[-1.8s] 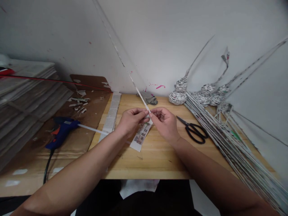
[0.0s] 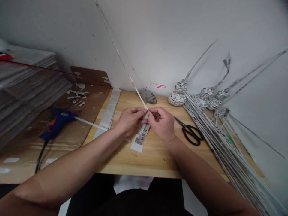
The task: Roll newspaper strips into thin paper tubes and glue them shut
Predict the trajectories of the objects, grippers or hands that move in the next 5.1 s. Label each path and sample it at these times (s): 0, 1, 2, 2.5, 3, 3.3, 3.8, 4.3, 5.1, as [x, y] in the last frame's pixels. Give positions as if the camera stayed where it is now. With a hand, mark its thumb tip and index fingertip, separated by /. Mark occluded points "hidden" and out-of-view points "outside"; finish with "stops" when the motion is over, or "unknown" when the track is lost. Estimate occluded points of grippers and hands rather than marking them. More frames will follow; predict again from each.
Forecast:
rolled newspaper tube: [125, 67] [117, 74] [124, 65] [122, 69] [116, 70] [113, 68] [114, 65] [99, 56] [87, 78]
left hand: [150, 110]/[147, 112] [144, 107]/[144, 109] [147, 108]/[146, 110] [147, 109]/[146, 110] [144, 107]/[144, 109] [142, 107]/[143, 109] [142, 106]/[142, 109] [146, 103]/[143, 109] [146, 110]/[138, 116]
right hand: [150, 113]/[148, 112] [148, 116]/[142, 108] [148, 113]/[146, 107] [149, 114]/[145, 108] [148, 116]/[142, 106] [147, 116]/[141, 105] [148, 117]/[141, 105] [150, 117]/[142, 105] [147, 121]/[149, 121]

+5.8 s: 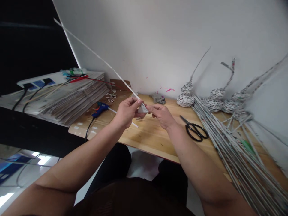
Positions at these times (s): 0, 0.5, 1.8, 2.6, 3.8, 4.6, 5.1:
rolled newspaper tube: [106, 64] [113, 55] [153, 63] [221, 74] [184, 112] [183, 118] [185, 120]
left hand: [144, 100]/[141, 103] [145, 100]/[142, 104] [151, 118]/[148, 97] [153, 111]/[152, 109] [154, 100]/[153, 101] stops
right hand: [146, 106]/[144, 109] [144, 110]/[143, 111] [147, 116]/[146, 112] [155, 100]/[156, 101] [156, 102]/[156, 103] [150, 108]/[150, 107] [155, 106]/[154, 104]

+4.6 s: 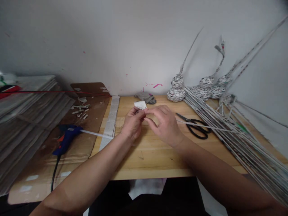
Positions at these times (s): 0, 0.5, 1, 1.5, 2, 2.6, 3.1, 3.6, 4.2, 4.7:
rolled newspaper tube: [194, 124] [196, 126] [197, 129] [197, 129] [196, 129] [197, 128] [196, 133] [196, 132] [196, 130] [197, 130]
right hand: [145, 119]/[145, 117] [151, 114]/[149, 112] [151, 113]/[149, 111] [151, 114]/[149, 112] [151, 114]/[149, 112] [151, 115]/[150, 114] [150, 115]/[149, 116] [151, 115]/[150, 115] [151, 114]/[151, 118] [150, 116]/[148, 116]

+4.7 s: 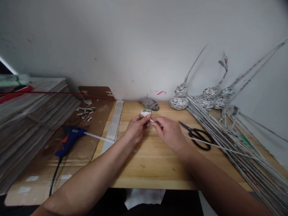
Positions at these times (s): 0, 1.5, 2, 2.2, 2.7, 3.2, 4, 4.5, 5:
right hand: [154, 123]/[152, 123] [154, 123]/[155, 126] [156, 122]/[157, 128] [155, 123]/[154, 124] [156, 121]/[158, 128] [155, 122]/[155, 126] [155, 123]/[153, 122] [155, 122]/[157, 127] [155, 122]/[156, 127]

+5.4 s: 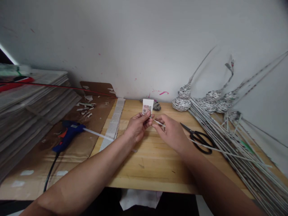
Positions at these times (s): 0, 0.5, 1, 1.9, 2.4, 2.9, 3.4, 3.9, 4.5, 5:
rolled newspaper tube: [206, 146] [205, 143] [206, 144] [205, 142] [206, 143] [205, 148] [206, 148] [206, 154] [209, 152] [205, 148]
left hand: [150, 113]/[150, 114] [151, 112]/[149, 113] [151, 113]/[150, 113] [149, 112]/[150, 112] [149, 112]/[149, 112] [150, 113]/[150, 113] [150, 112]/[150, 113] [150, 112]/[150, 114] [150, 111]/[148, 113] [144, 106]/[142, 110]
right hand: [156, 123]/[156, 124] [156, 123]/[156, 124] [158, 120]/[159, 126] [156, 122]/[156, 123] [157, 121]/[158, 126] [155, 122]/[157, 123] [156, 123]/[158, 126] [157, 122]/[158, 126] [155, 122]/[156, 123] [151, 117]/[151, 119]

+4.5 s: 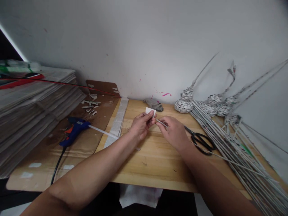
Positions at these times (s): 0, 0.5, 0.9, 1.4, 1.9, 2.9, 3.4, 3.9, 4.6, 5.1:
rolled newspaper tube: [211, 152] [207, 148] [196, 153] [199, 151] [179, 154] outside outside outside outside outside
blue hot glue gun: [76, 129] [76, 129] [76, 129] [76, 129] [76, 129] [76, 130] [71, 154] [82, 183] [99, 173] [100, 170]
left hand: [154, 111]/[152, 113] [148, 106]/[146, 110] [146, 105]/[145, 107] [147, 106]/[146, 108] [129, 115]/[129, 116] outside/[5, 215] [9, 212]/[17, 197] outside/[21, 199] outside/[28, 192] [19, 210]/[33, 188]
right hand: [158, 122]/[159, 123] [154, 117]/[154, 119] [152, 111]/[151, 119] [152, 113]/[153, 120] [135, 124]/[140, 132] [68, 132]/[67, 139] [46, 196]/[47, 173] outside/[63, 215] [70, 209]/[90, 205] [75, 203]/[91, 188]

